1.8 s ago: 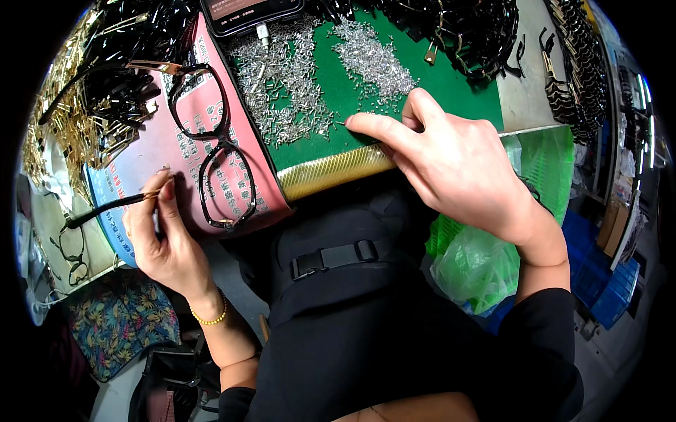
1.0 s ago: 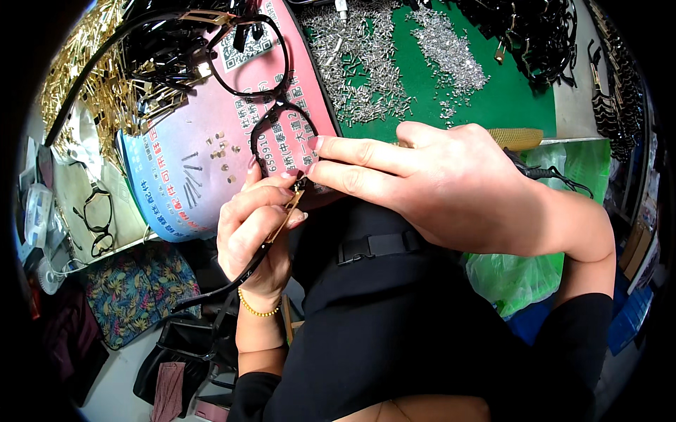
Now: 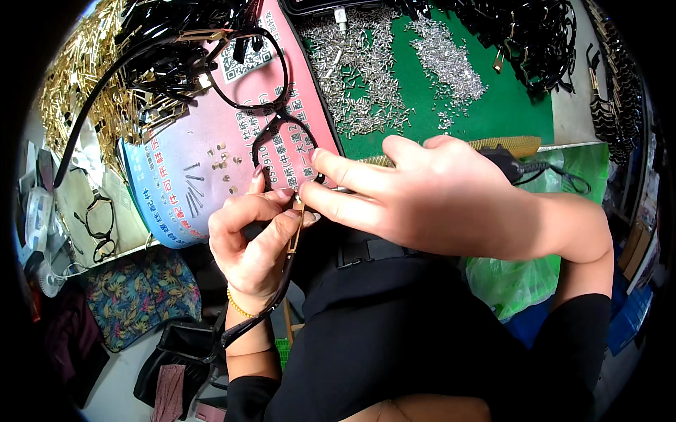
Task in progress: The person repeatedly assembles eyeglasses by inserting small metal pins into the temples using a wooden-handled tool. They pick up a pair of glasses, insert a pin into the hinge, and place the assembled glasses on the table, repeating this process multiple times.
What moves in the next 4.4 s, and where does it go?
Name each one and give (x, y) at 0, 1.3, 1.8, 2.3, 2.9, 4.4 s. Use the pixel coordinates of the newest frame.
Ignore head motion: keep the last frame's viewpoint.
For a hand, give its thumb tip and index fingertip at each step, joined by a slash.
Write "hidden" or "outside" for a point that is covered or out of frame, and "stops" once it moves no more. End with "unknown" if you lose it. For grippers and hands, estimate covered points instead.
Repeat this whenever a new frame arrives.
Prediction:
corded electric screwdriver: (501, 165) (506, 141) (523, 89) (554, 91) (596, 163) (507, 161)
black eyeglass frame: (280, 112) (97, 225) stops
black and gold temple arm: hidden hidden hidden hidden (553, 140) (388, 63)
left hand: (303, 215)/(295, 214) (159, 135)/(149, 130) (135, 176)/(134, 152) (211, 152)/(206, 145) (261, 177)/(265, 161) (377, 146)/(375, 103)
right hand: (381, 193)/(326, 181) (487, 137)/(488, 126) (491, 69)/(492, 50) (499, 54)/(500, 44) (541, 140)/(554, 124) (477, 148)/(453, 115)

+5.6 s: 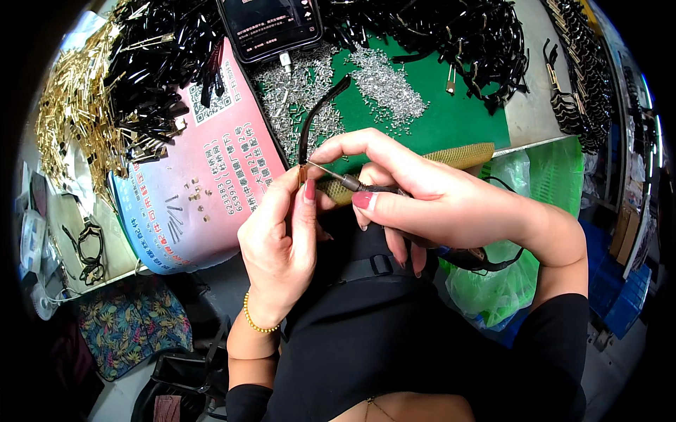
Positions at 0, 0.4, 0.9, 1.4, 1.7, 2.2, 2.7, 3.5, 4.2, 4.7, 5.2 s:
corded electric screwdriver: (414, 219) (412, 160) (418, 164) (413, 166) (414, 167) (413, 167) (409, 166) (419, 235) (303, 48) (474, 150) (470, 138)
black and gold temple arm: (308, 121) (291, 125) (263, 138) (262, 139) (263, 137) (264, 136) (266, 136) (298, 136) (105, 239) (151, 161) (201, 179)
black and gold temple arm: hidden hidden hidden hidden hidden hidden hidden hidden hidden (419, 139) (375, 146)
left hand: (309, 188)/(313, 167) (294, 195)/(296, 172) (285, 200)/(283, 174) (284, 197)/(283, 174) (285, 196)/(284, 174) (283, 199)/(283, 171) (288, 197)/(285, 173) (296, 193)/(284, 166) (153, 223)/(148, 210) (144, 173)/(137, 160) (178, 185)/(175, 175)
right hand: (369, 206)/(328, 160) (406, 179)/(383, 139) (404, 180)/(359, 158) (402, 180)/(359, 160) (404, 181)/(361, 163) (401, 180)/(359, 163) (399, 181)/(354, 164) (347, 209)/(321, 179) (201, 84)/(204, 74) (431, 143)/(434, 128) (449, 136)/(457, 130)

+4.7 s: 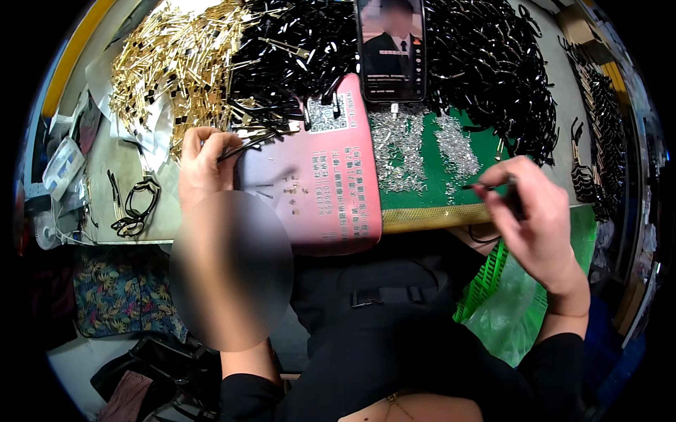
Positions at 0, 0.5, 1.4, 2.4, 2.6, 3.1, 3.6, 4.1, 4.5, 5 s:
corded electric screwdriver: (513, 198) (506, 197) (483, 208) (483, 217) (480, 213) (481, 252) (492, 269) (553, 191) (514, 235) (489, 222)
black eyeglass frame: hidden hidden hidden hidden hidden hidden hidden hidden (466, 235) (355, 207)
black and gold temple arm: (245, 146) (296, 177) (404, 245) (400, 248) (408, 252) (414, 242) (411, 250) (340, 252) (257, 251) (354, 189)
black and gold temple arm: (481, 187) (449, 187) (399, 189) (389, 184) (409, 171) (417, 166) (412, 176) (323, 149) (212, 216) (345, 129)
left hand: (234, 154)/(233, 139) (269, 175)/(271, 165) (395, 224)/(398, 218) (395, 219)/(397, 207) (401, 214)/(407, 197) (405, 210)/(409, 192) (393, 214)/(401, 196) (347, 192)/(346, 168) (275, 214)/(276, 180) (335, 179)/(344, 157)
right hand: (486, 191)/(492, 181) (492, 193)/(498, 189) (482, 214)/(477, 194) (477, 213)/(458, 188) (473, 213)/(452, 187) (459, 230)/(428, 193) (456, 234)/(430, 208) (545, 145)/(543, 159) (509, 192)/(500, 191) (460, 216)/(444, 192)

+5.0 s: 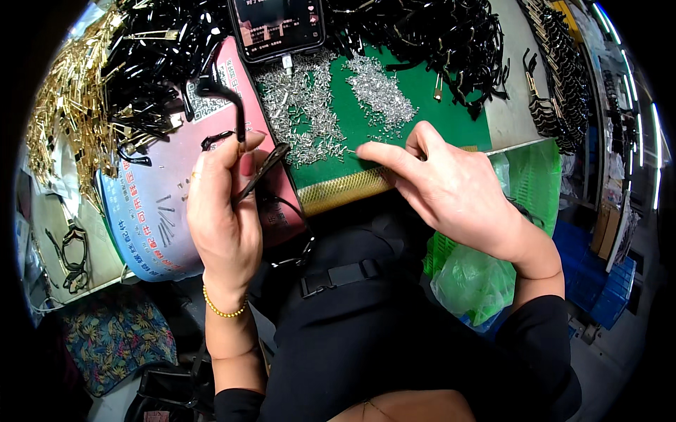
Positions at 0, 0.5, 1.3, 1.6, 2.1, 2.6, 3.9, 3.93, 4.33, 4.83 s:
corded electric screwdriver: (438, 177) (433, 179) (362, 174) (361, 173) (350, 170) (350, 177) (432, 179) (431, 179) (423, 171) (441, 179)
black eyeglass frame: (264, 200) (264, 200) (286, 246) (288, 245) (289, 247) (289, 244) (246, 171) (246, 171) (246, 171) (239, 137)
black and gold temple arm: (259, 175) (257, 171) (255, 164) (267, 164) (253, 148) (257, 150) (124, 220) (117, 230) (163, 257) (222, 284)
black and gold temple arm: (237, 105) (94, 169) (203, 150) (214, 187) (199, 125) (215, 141) (132, 75) (132, 75) (132, 75) (124, 60)
left hand: (234, 170)/(238, 141) (161, 161)/(160, 136) (245, 174)/(251, 162) (243, 181)/(250, 168) (251, 175)/(249, 161) (255, 177)/(254, 167) (114, 222)/(123, 173) (123, 226)/(124, 184) (210, 263)/(209, 263) (270, 232)/(252, 232)
right hand: (399, 176)/(372, 151) (399, 174)/(359, 150) (357, 195)/(294, 180) (355, 195)/(293, 182) (347, 189)/(283, 175) (348, 189)/(286, 174) (398, 171)/(359, 148) (397, 172)/(357, 148) (404, 186)/(348, 152) (352, 213)/(287, 199)

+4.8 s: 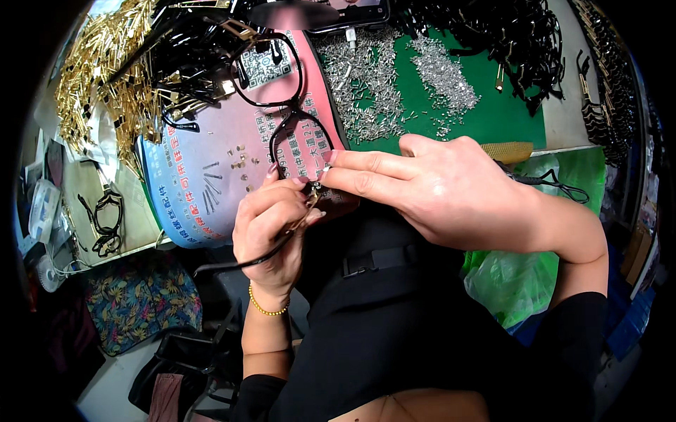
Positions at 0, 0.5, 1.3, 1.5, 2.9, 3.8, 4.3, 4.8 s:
corded electric screwdriver: (501, 171) (501, 165) (502, 166) (501, 161) (441, 181) (497, 60) (492, 172) (491, 210)
black eyeglass frame: (295, 108) (292, 110) (290, 106) (292, 107) (103, 221) stops
black and gold temple arm: (264, 256) (274, 267) (301, 274) (296, 278) hidden hidden hidden hidden
black and gold temple arm: (169, 26) (149, 35) (148, 42) (142, 50) hidden hidden hidden hidden
black and gold temple arm: hidden hidden hidden hidden hidden hidden (429, 175) (440, 224)
left hand: (320, 208)/(302, 206) (325, 207)/(309, 205) (321, 203)/(314, 196) (315, 202)/(314, 196) (131, 148)/(128, 155) (337, 160)/(343, 128) (386, 202)/(402, 168) (402, 226)/(407, 222)
right hand: (407, 195)/(343, 174) (405, 194)/(343, 179) (407, 194)/(347, 180) (401, 187)/(349, 175) (417, 196)/(412, 183) (487, 65)/(487, 50) (450, 186)/(464, 171) (465, 222)/(468, 200)

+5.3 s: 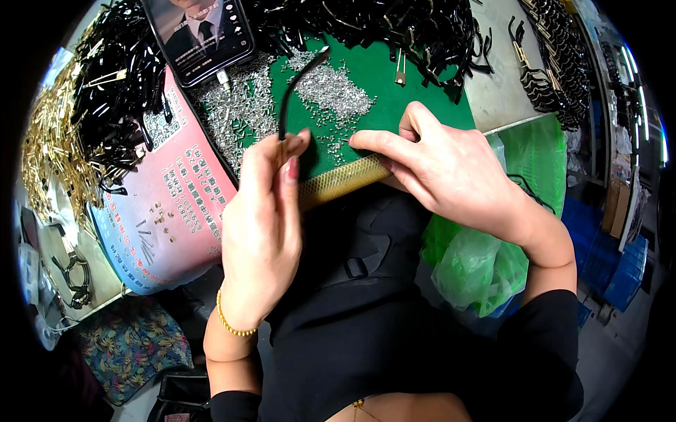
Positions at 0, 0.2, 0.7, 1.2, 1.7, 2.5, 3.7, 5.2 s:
corded electric screwdriver: (423, 164) (420, 161) (389, 228) (367, 200) (418, 181) (485, 156) (391, 185) (409, 159)
black and gold temple arm: (288, 93) (241, 116) (268, 126) (314, 129) (73, 210) (142, 192) (338, 271) (340, 213)
black and gold temple arm: hidden hidden hidden hidden hidden (421, 121) (376, 155) (329, 154)
left hand: (282, 166)/(285, 140) (260, 186)/(261, 161) (272, 194)/(278, 175) (287, 192)/(281, 164) (102, 216)/(101, 207) (147, 186)/(141, 167) (322, 231)/(329, 213) (317, 199)/(320, 187)
right hand: (399, 165)/(369, 140) (397, 163)/(362, 139) (335, 206)/(299, 169) (340, 208)/(320, 166) (149, 116)/(138, 101) (442, 136)/(438, 120) (330, 181)/(338, 185) (391, 161)/(362, 137)

